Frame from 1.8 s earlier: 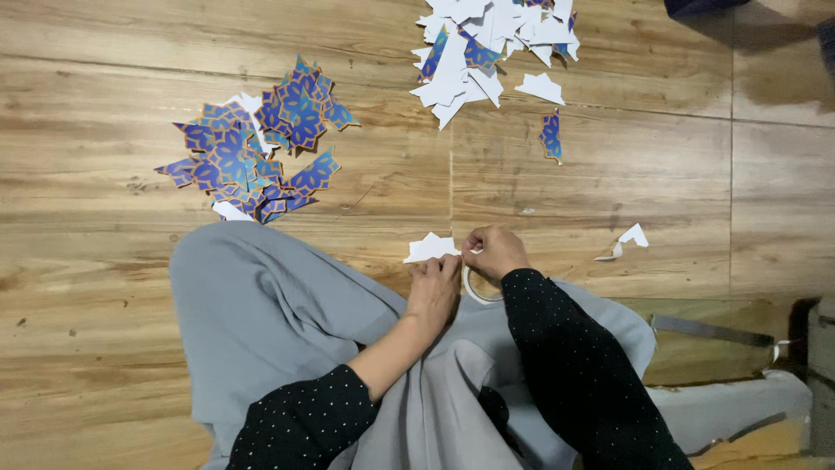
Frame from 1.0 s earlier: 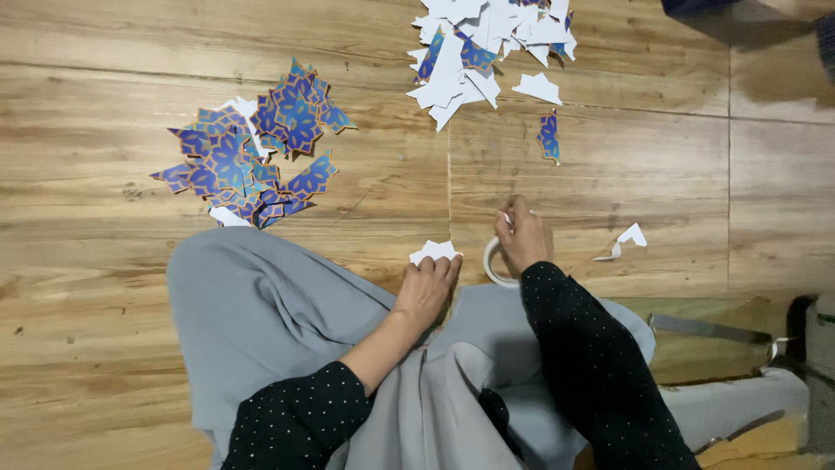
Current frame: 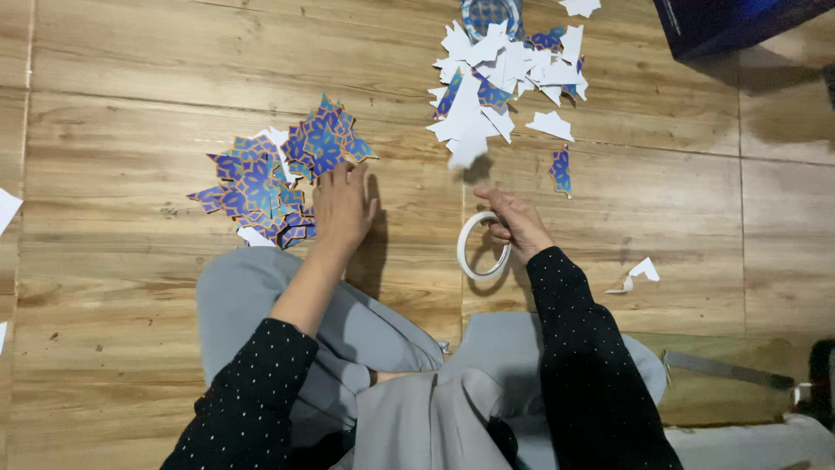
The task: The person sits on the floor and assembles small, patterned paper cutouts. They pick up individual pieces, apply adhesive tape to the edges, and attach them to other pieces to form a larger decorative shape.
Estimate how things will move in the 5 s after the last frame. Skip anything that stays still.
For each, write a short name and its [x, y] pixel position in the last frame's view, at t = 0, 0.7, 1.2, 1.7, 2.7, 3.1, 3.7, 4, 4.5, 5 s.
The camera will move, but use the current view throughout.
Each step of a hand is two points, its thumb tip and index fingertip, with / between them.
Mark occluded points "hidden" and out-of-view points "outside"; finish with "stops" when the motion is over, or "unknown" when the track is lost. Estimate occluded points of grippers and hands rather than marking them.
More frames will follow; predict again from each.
white tape roll: [484, 245] [483, 296] [477, 294] [480, 302] [438, 320] [437, 320] [437, 320] [438, 321] [489, 292] [491, 301]
patterned paper cutout with white back: hidden [329, 199] [435, 262] [433, 274] [427, 274] [428, 274] [429, 274] [430, 276] [436, 278] [438, 278]
left hand: [374, 202]/[364, 168] [323, 209]/[327, 186] [423, 279]/[429, 255] [403, 275]/[409, 259] [409, 283]/[427, 271] [409, 286]/[427, 274] [413, 291]/[427, 271] [412, 291]/[428, 271] [421, 275]/[433, 270] [416, 277]/[430, 274]
right hand: [492, 190]/[479, 192] [485, 273]/[481, 258] [472, 270]/[470, 257] [474, 261]/[471, 267] [420, 290]/[423, 288] [420, 289]/[423, 287] [420, 289]/[424, 288] [420, 289]/[424, 287] [463, 279]/[467, 275] [465, 279]/[468, 273]

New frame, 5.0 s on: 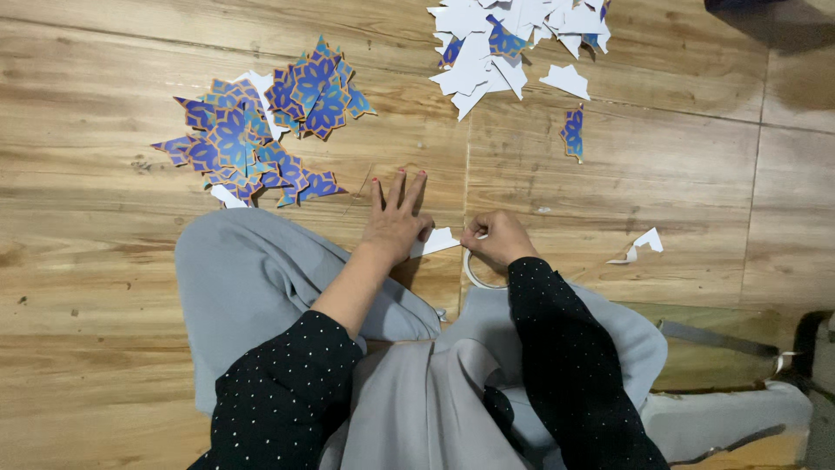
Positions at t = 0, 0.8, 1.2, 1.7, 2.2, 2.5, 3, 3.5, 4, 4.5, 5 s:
white tape roll: [488, 266] [487, 267] [491, 263] [530, 251] [485, 288] [474, 258] [453, 265] [479, 263] [458, 274] [460, 281] [443, 286]
patterned paper cutout with white back: [434, 242] [434, 240] [435, 241] [434, 241] [433, 250] [410, 249] [404, 252] [482, 117] stops
patterned paper cutout with white back: hidden hidden hidden hidden hidden hidden [305, 177] [426, 194] [434, 239] stops
left hand: [411, 241]/[425, 237] [403, 243]/[424, 228] [439, 259]/[453, 242] [439, 257]/[450, 240] [416, 253]/[431, 237] [387, 184]/[393, 173] [322, 169]/[323, 163] [425, 190]/[433, 178] [412, 247]/[422, 236] stops
right hand: [462, 243]/[466, 237] [464, 242]/[468, 239] [464, 243]/[468, 240] [532, 189]/[545, 188] [450, 256]/[454, 231] [449, 219]/[452, 217] [408, 262]/[411, 238] [455, 200]/[454, 208] [439, 238]/[450, 231] [444, 259]/[442, 254] [417, 260]/[419, 255]

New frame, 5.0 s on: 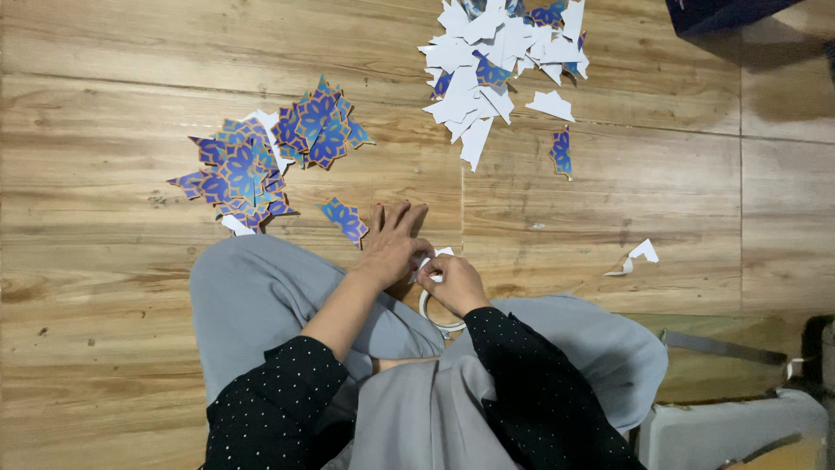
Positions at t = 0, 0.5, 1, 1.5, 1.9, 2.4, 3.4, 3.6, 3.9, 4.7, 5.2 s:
white tape roll: [446, 305] [444, 305] [445, 303] [451, 302] [450, 303] [452, 300] [459, 297] [478, 289] [487, 287] [495, 280] [496, 280]
right hand: [420, 281]/[422, 276] [419, 280]/[420, 276] [419, 280]/[421, 276] [419, 280]/[422, 278] [420, 280]/[424, 280] [424, 283]/[428, 280] [432, 283]/[438, 273] [448, 270]/[453, 270] [458, 266]/[463, 261] [466, 259]/[468, 256] [464, 260]/[469, 257]

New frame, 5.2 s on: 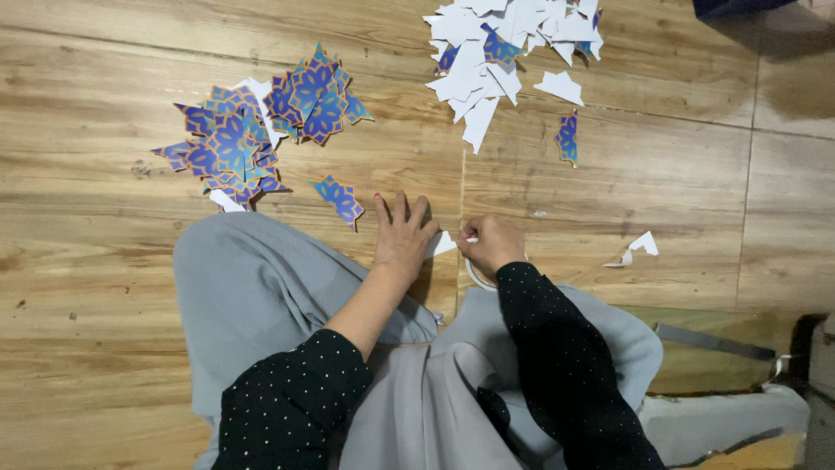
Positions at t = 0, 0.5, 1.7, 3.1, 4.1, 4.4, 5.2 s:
white tape roll: [491, 266] [486, 275] [489, 292] [478, 265] [421, 277] [422, 275] [445, 272]
patterned paper cutout with white back: [437, 244] [429, 246] [447, 229] [459, 105] stops
patterned paper cutout with white back: [338, 198] [338, 198] [338, 198] [432, 229] [414, 225] [409, 223] [413, 240]
left hand: [415, 240]/[428, 232] [438, 272]/[447, 253] [436, 233]/[447, 218] [431, 227]/[442, 224] [395, 246]/[412, 226] [404, 251]/[395, 245] [399, 245]/[417, 230]
right hand: [459, 245]/[464, 242] [459, 251]/[463, 249] [453, 249]/[457, 220] [467, 229]/[469, 223] [397, 257]/[398, 249] [407, 249]/[408, 244] [421, 251]/[422, 246]

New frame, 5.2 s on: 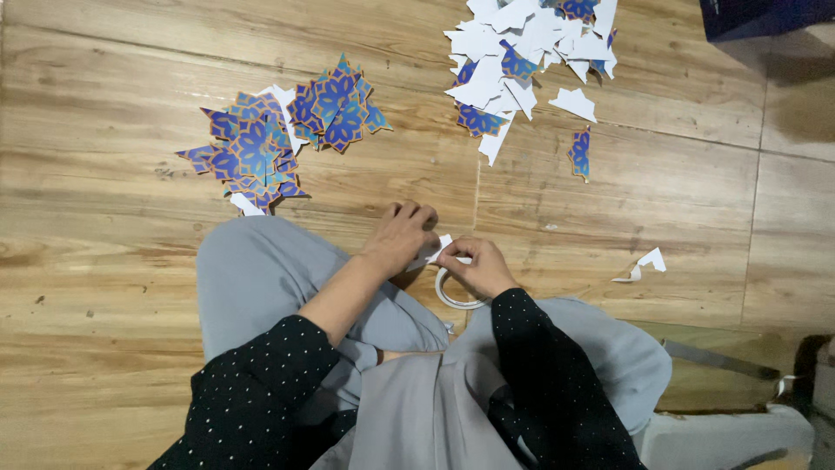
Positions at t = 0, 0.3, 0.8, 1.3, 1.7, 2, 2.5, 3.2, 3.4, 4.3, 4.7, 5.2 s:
white tape roll: [462, 283] [451, 292] [450, 294] [452, 292] [452, 292] [453, 292] [452, 292] [451, 292] [483, 280] [495, 275] stops
left hand: [415, 255]/[434, 241] [416, 258]/[436, 238] [415, 262]/[434, 241] [416, 257]/[434, 238] [415, 258]/[435, 237] [415, 262]/[436, 239] [413, 258]/[434, 238] [417, 258]/[435, 236] [435, 256]/[439, 234] [422, 243]/[437, 235] stops
right hand: [439, 262]/[440, 257] [423, 267]/[425, 268] [422, 269]/[425, 266] [423, 270]/[425, 268] [423, 269]/[425, 267] [423, 269]/[425, 268] [423, 268]/[424, 267] [423, 269]/[428, 266] [441, 263]/[457, 256] [468, 253]/[472, 247] stops

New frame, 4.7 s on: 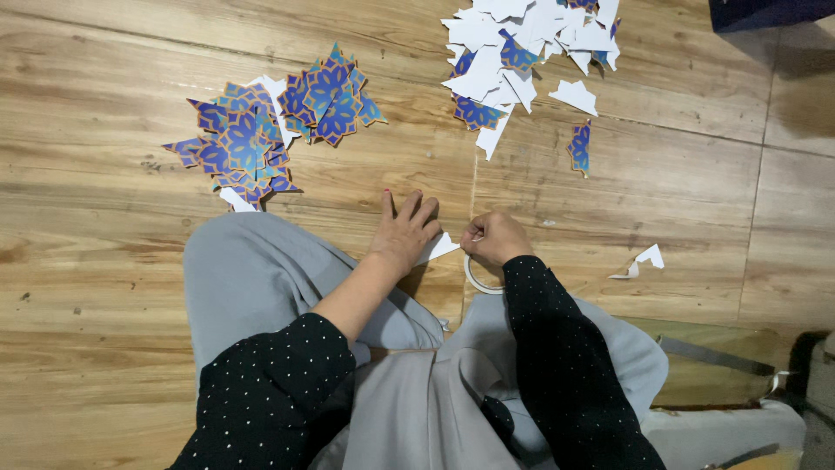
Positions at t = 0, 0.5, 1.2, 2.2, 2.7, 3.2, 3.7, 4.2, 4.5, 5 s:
white tape roll: [489, 269] [489, 271] [498, 279] [485, 273] [493, 215] [468, 265] [493, 269] [480, 279] [482, 276] [488, 288]
patterned paper cutout with white back: [437, 247] [437, 247] [428, 252] [450, 252] [490, 62] hidden hidden hidden hidden hidden
bunch of blue patterned cutouts: [330, 98] [330, 98] [330, 98] [330, 98] [335, 95] [393, 169] [386, 167] stops
patterned paper cutout with white back: hidden hidden hidden hidden hidden hidden [443, 219] [450, 224] [441, 221] [419, 197]
left hand: [417, 235]/[431, 230] [417, 235]/[432, 229] [441, 277]/[448, 256] [442, 251]/[438, 246] [346, 132]/[320, 83] [382, 188]/[380, 187] [428, 235]/[431, 212] [439, 246]/[443, 204] [423, 232]/[438, 194] [414, 200]/[412, 191]
right hand: [461, 247]/[467, 241] [464, 245]/[469, 242] [464, 258]/[471, 256] [462, 254]/[457, 251] [505, 148]/[495, 150] [468, 239]/[473, 223] [477, 239]/[489, 230] [462, 239]/[469, 224] [471, 238]/[481, 217] [458, 255]/[460, 228]

